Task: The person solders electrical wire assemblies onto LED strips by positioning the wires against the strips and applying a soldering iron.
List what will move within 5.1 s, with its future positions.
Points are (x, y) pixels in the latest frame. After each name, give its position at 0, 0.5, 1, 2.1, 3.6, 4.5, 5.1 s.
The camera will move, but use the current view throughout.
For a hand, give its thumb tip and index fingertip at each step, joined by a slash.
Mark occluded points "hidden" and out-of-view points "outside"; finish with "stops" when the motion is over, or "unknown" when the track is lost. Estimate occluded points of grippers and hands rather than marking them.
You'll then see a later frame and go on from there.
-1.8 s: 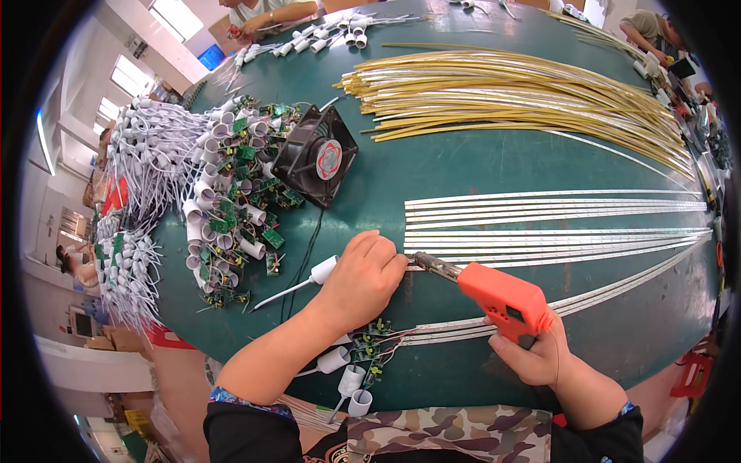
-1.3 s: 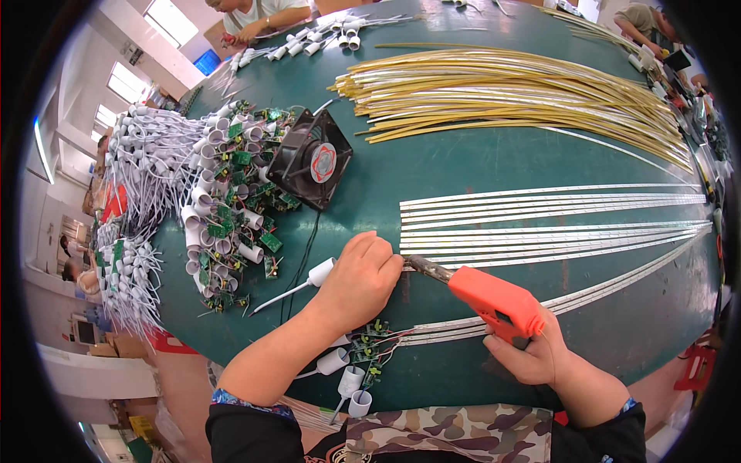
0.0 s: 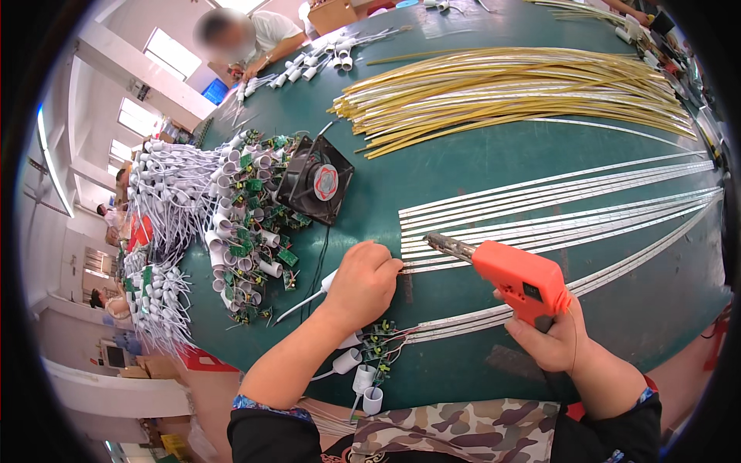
orange soldering gun: (518, 275) (531, 267) (592, 243) (583, 238) (524, 265) (565, 234) (580, 227)
white cap wire assembly with circuit board: (330, 281) (380, 272) (349, 336) (346, 330) stops
white cap wire assembly with circuit board: hidden hidden hidden (206, 297) (447, 352) (485, 294) (242, 311)
long white LED strip: (560, 245) (577, 241) (520, 306) (627, 266) stops
left hand: (391, 277)/(397, 264) (379, 280)/(377, 265) (391, 388)/(390, 361) (215, 309)/(207, 291) (487, 308)/(497, 291) (473, 301)/(480, 282) (336, 263)/(342, 252)
right hand: (510, 326)/(512, 286) (522, 321)/(518, 271) (565, 303)/(572, 244) (567, 290)/(564, 245) (494, 312)/(493, 283) (518, 287)/(528, 268) (535, 285)/(541, 260)

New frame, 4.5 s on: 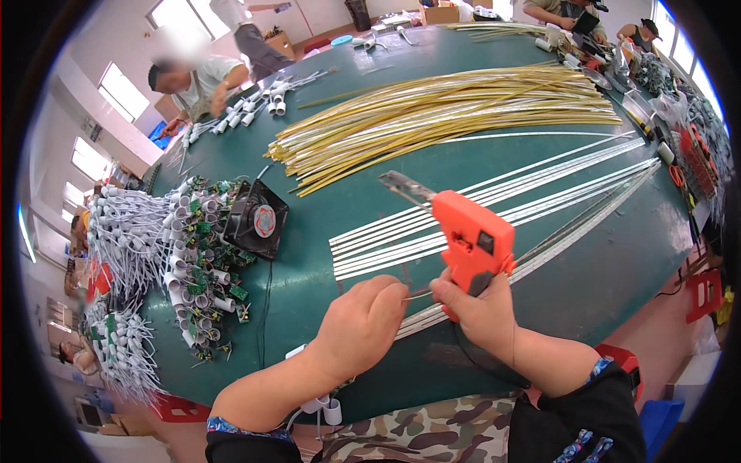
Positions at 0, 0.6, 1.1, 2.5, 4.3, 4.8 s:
orange soldering gun: (472, 234) (485, 225) (447, 255) (421, 288) stops
white cap wire assembly with circuit board: (408, 296) (203, 336) (328, 289) (338, 285) stops
left hand: (399, 304)/(399, 287) (278, 288)/(281, 278) (318, 295)/(323, 287) (325, 293)/(329, 286) stops
right hand: (437, 286)/(444, 269) (453, 282)/(455, 260) (435, 309)/(431, 276) (424, 327)/(416, 301) (419, 326)/(410, 297) (421, 324)/(412, 294)

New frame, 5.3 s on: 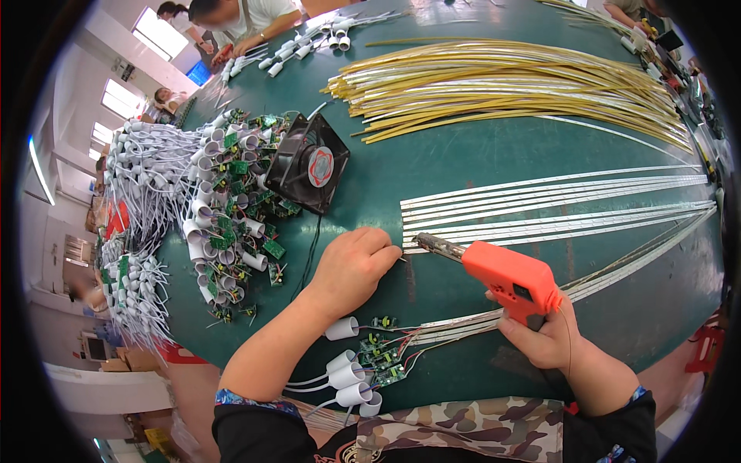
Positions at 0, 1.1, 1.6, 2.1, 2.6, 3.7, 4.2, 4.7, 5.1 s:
orange soldering gun: (511, 275) (502, 282) (509, 283) (499, 287) (511, 281) (555, 245) (557, 243) (548, 250) (527, 255)
white cap wire assembly with circuit board: (402, 257) (406, 251) (406, 251) (406, 250) (407, 250) (345, 293) stops
white cap wire assembly with circuit board: hidden hidden hidden hidden hidden (214, 290) (206, 296) (372, 374) (462, 332)
left hand: (381, 261)/(395, 253) (388, 262)/(399, 255) (391, 263)/(398, 254) (387, 262)/(398, 254) (392, 261)/(400, 252) (228, 313)/(220, 310) (206, 313)/(204, 311) (375, 339)/(388, 327) (483, 299)/(492, 288)
right hand: (502, 326)/(503, 285) (496, 331)/(495, 285) (500, 332)/(500, 286) (496, 333)/(496, 285) (504, 331)/(504, 284) (543, 299)/(547, 253) (543, 297)/(548, 250) (527, 310)/(518, 273) (492, 320)/(506, 280)

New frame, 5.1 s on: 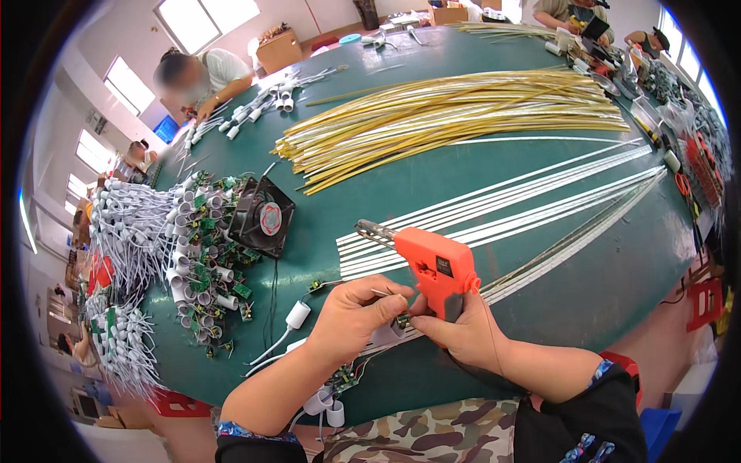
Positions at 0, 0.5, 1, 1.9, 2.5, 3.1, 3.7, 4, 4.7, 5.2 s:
orange soldering gun: (438, 263) (462, 242) (458, 249) (475, 241) (481, 240) (467, 246) (424, 282) (421, 286) (427, 285) (432, 284)
white cap wire assembly with circuit board: (388, 332) (403, 320) (397, 353) (348, 330) (230, 313) (242, 305) (252, 303) (253, 304) (252, 304) (244, 304)
left hand: (400, 303)/(408, 294) (410, 327)/(408, 297) (422, 310)/(419, 299) (359, 339)/(368, 322) (313, 281)/(314, 284) (331, 277)/(331, 281) (339, 281)/(334, 283) (338, 281)/(334, 284) (338, 282)/(334, 284) (331, 283)/(329, 283)
right hand: (416, 321)/(425, 287) (438, 301)/(446, 278) (429, 309)/(437, 272) (441, 303)/(448, 273) (450, 302)/(451, 283) (448, 303)/(447, 273) (422, 322)/(418, 296) (421, 327)/(415, 302) (426, 326)/(421, 300) (429, 326)/(429, 302)

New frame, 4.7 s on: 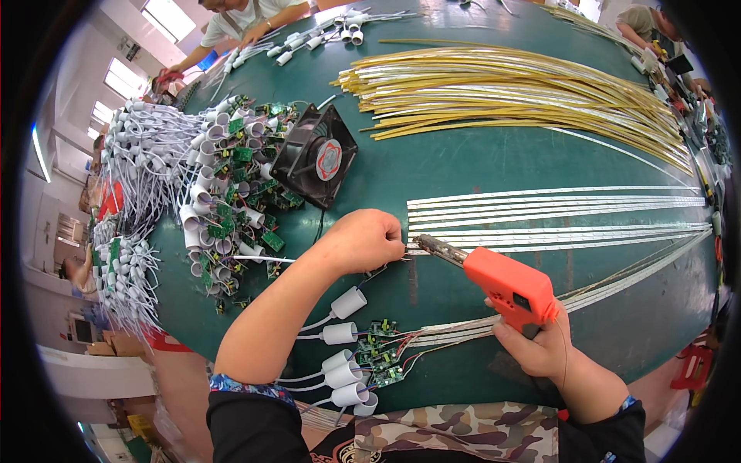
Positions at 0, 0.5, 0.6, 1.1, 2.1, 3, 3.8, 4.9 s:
white cap wire assembly with circuit board: (284, 260) (274, 261) (271, 260) (283, 262) (293, 262) (288, 262) (288, 262) (298, 262)

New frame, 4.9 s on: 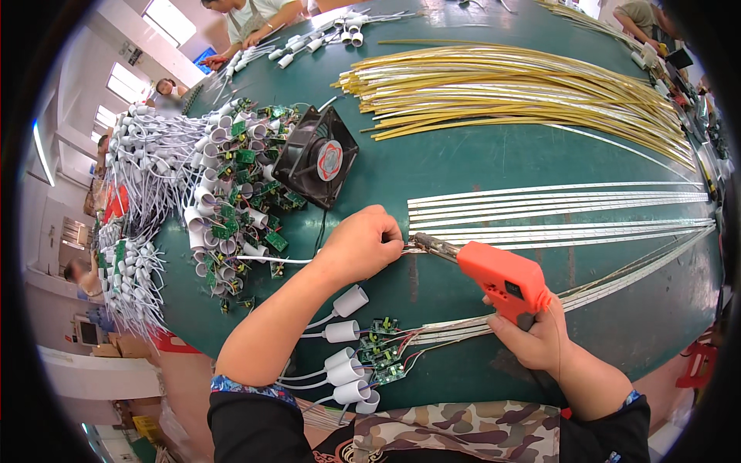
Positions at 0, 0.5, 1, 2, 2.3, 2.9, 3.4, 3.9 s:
orange soldering gun: (502, 275) (518, 271) (521, 272) (524, 276) (526, 276) (521, 272) (505, 278) (502, 280)
white cap wire assembly with circuit board: (301, 262) (302, 262) (300, 261) (286, 261) (289, 263) (297, 262) (316, 256) (317, 255)
left hand: (395, 247)/(390, 246) (395, 246)/(390, 246) (394, 245)/(387, 246) (378, 245)/(393, 239) (396, 256)/(397, 251) stops
right hand: (491, 325)/(492, 289) (504, 319)/(505, 286) (509, 317)/(509, 275) (509, 326)/(516, 286) (509, 324)/(516, 290) (511, 320)/(510, 275) (494, 325)/(496, 291) (494, 326)/(497, 286)

